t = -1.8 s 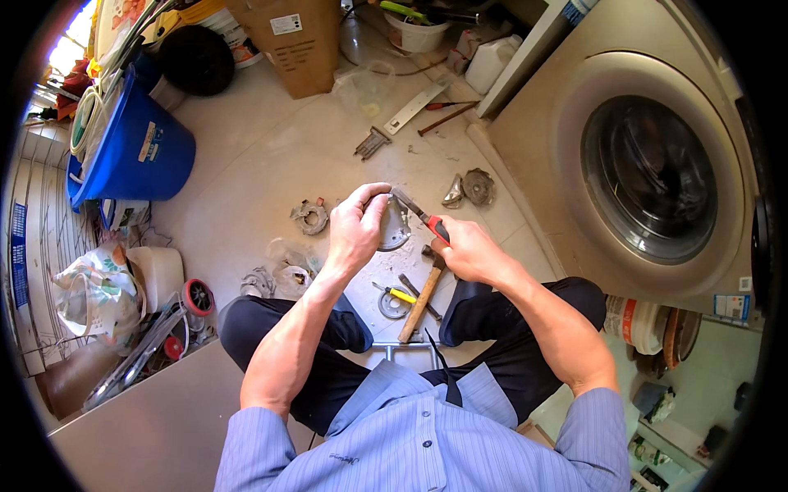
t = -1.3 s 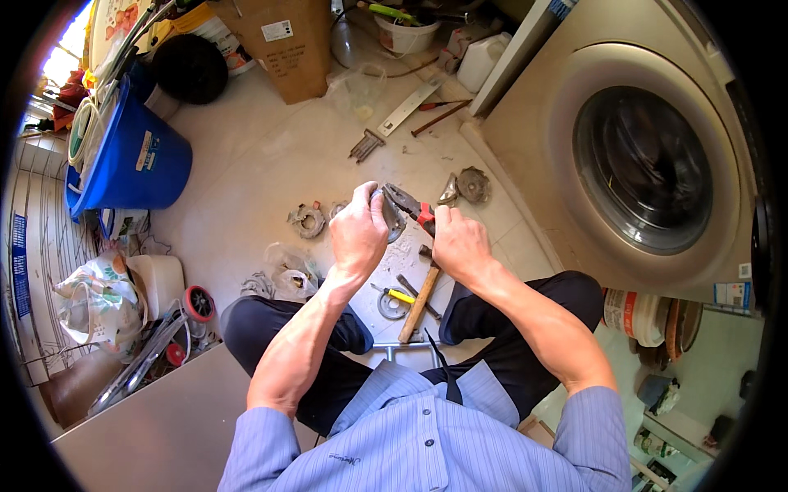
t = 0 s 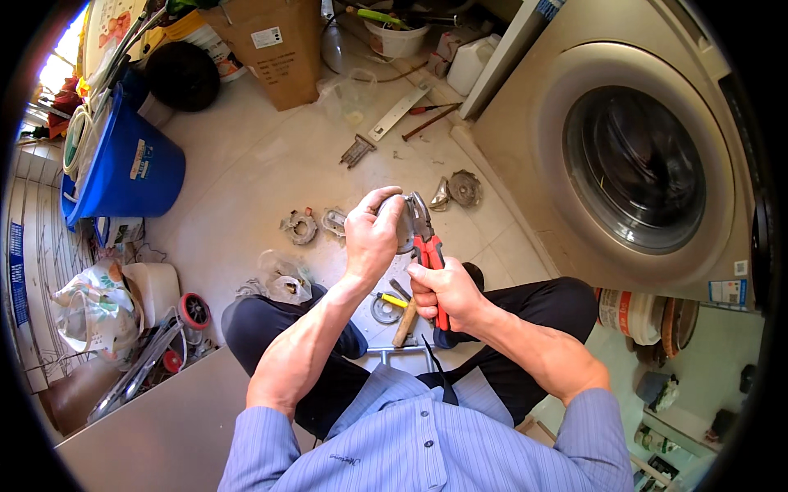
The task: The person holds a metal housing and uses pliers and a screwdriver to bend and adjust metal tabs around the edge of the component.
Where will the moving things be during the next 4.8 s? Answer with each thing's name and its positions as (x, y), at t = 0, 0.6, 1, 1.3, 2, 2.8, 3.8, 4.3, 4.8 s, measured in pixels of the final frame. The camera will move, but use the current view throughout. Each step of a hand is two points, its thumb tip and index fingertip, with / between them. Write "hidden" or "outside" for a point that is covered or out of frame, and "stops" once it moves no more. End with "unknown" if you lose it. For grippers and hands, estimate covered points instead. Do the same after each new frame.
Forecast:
red-handled pliers: (427, 250) (426, 244) (424, 247) (429, 251) (426, 260) (432, 236) (423, 235) (410, 235) (414, 224)
round gray metal housing: (399, 224) (397, 215) (400, 220) (404, 216) (404, 220) (396, 209) (373, 211) (364, 218) (364, 219)
left hand: (398, 199)/(399, 193) (388, 182)/(402, 183) (392, 183)/(415, 189) (386, 178)/(419, 185) (378, 184)/(422, 182) (369, 161)/(412, 168) (337, 167)/(385, 170) (335, 177)/(378, 176) (331, 182)/(372, 180)
right hand: (409, 268)/(428, 278) (406, 259)/(424, 272) (405, 265)/(422, 276) (410, 266)/(421, 277) (403, 289)/(412, 294) (414, 265)/(426, 277) (414, 247)/(396, 264) (409, 260)/(414, 251) (420, 244)/(420, 224)

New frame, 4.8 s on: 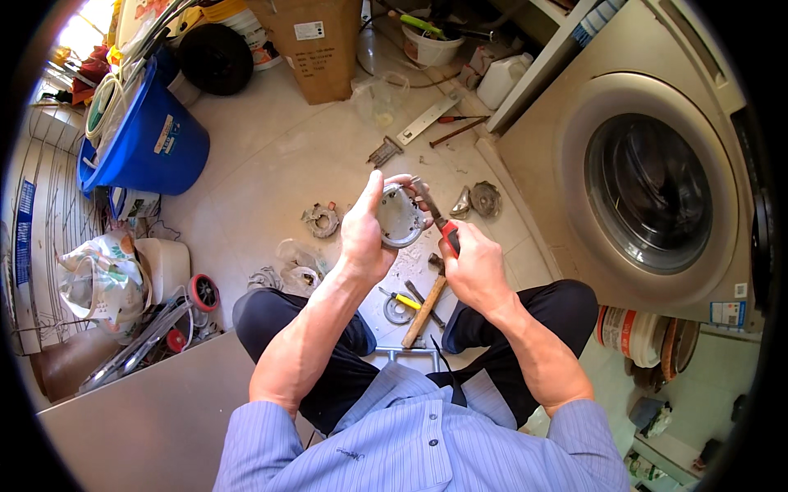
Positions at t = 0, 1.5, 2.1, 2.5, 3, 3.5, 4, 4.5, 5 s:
red-handled pliers: (443, 225) (435, 222) (419, 202) (440, 230) (444, 265) (450, 280) (448, 278) (447, 245) (443, 220)
round gray metal housing: (398, 214) (398, 217) (395, 195) (398, 200) (403, 216) (399, 226) (400, 225) (414, 209) (397, 207)
left hand: (369, 175)/(408, 178) (414, 200)/(408, 177) (417, 175)/(399, 165) (425, 206)/(421, 158) (421, 239)/(436, 185) (414, 262)/(436, 213) (419, 260)/(438, 214) (451, 209)/(434, 178) (434, 205)/(411, 176)
right hand: (447, 244)/(449, 226) (433, 246)/(443, 221) (437, 218)/(440, 213) (431, 244)/(434, 258) (446, 296)/(423, 291) (453, 311)/(430, 316) (444, 305)/(435, 313) (437, 259)/(444, 251) (457, 234)/(459, 223)

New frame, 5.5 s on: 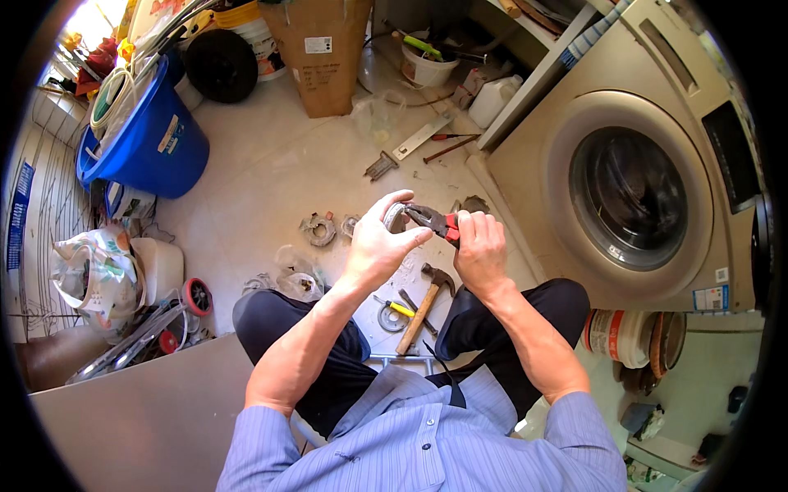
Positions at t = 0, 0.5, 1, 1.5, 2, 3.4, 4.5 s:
red-handled pliers: (447, 226) (457, 237) (467, 228) (454, 233) (449, 267) (446, 288) (436, 209)
round gray metal housing: (396, 219) (408, 283) (412, 250) hidden hidden hidden (365, 206)
left hand: (428, 232)/(412, 196) (402, 303)/(427, 291) (423, 245)/(440, 227) (315, 197)/(317, 208) (311, 240)/(301, 241) (325, 241)/(299, 232) (355, 172)/(374, 182)
right hand: (462, 231)/(460, 218) (473, 235)/(473, 231) (463, 247)/(467, 245) (458, 248)/(461, 235) (472, 278)/(461, 261) (471, 290)/(461, 274) (444, 225)/(447, 217)

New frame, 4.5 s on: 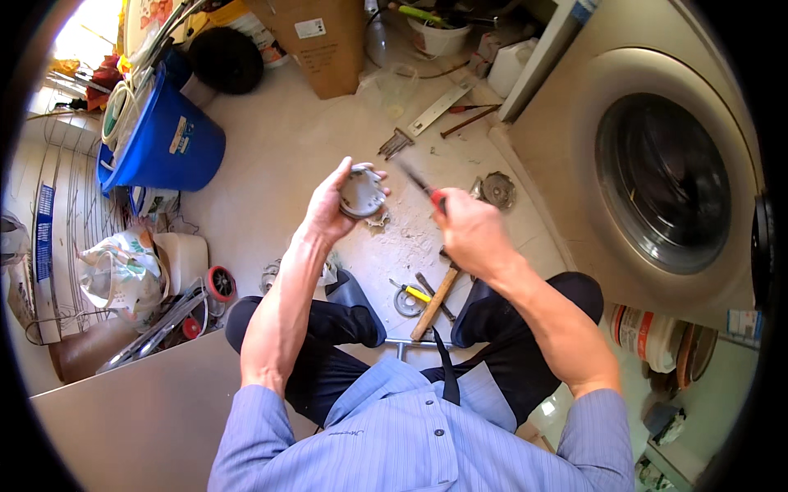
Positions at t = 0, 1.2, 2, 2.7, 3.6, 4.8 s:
red-handled pliers: (432, 194) (439, 204) (429, 218) (429, 220) (418, 207) (419, 219)
round gray metal housing: (361, 193) (363, 169) (355, 171) (370, 182) (362, 177) (351, 175)
left hand: (347, 158)/(370, 166) (328, 134)/(373, 131) (333, 137)/(368, 132) (370, 153)/(384, 148) (347, 142)/(358, 145) (338, 144)/(360, 138)
right hand: (441, 212)/(446, 204) (430, 223)/(426, 222) (430, 240)/(442, 239) (429, 245)/(440, 234) (442, 214)/(438, 207) (425, 241)/(435, 236)

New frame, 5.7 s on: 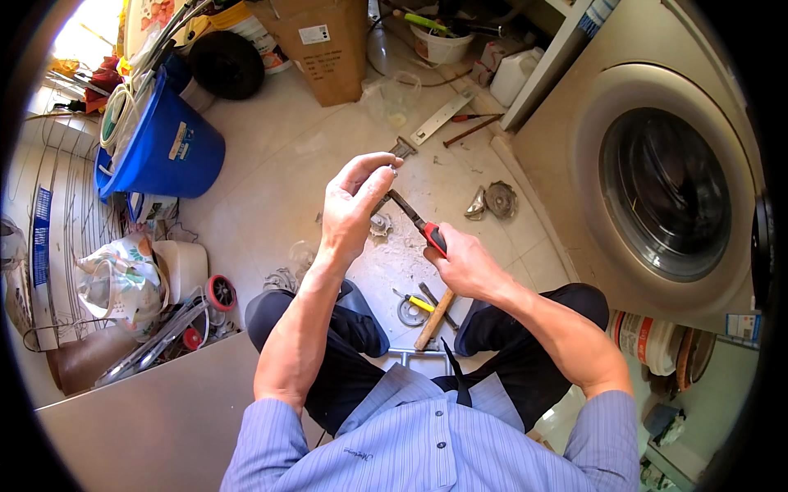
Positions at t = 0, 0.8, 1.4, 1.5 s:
red-handled pliers: (426, 229) (433, 213) (422, 229) (422, 228)
round gray metal housing: (376, 197) (373, 237) (378, 260) (378, 260)
left hand: (384, 171)/(393, 160) (397, 226)/(395, 197) (398, 242)/(394, 222) (399, 243)/(395, 222)
right hand: (432, 251)/(439, 245) (460, 211)/(458, 206) (455, 223)/(460, 216) (454, 224)/(461, 217)

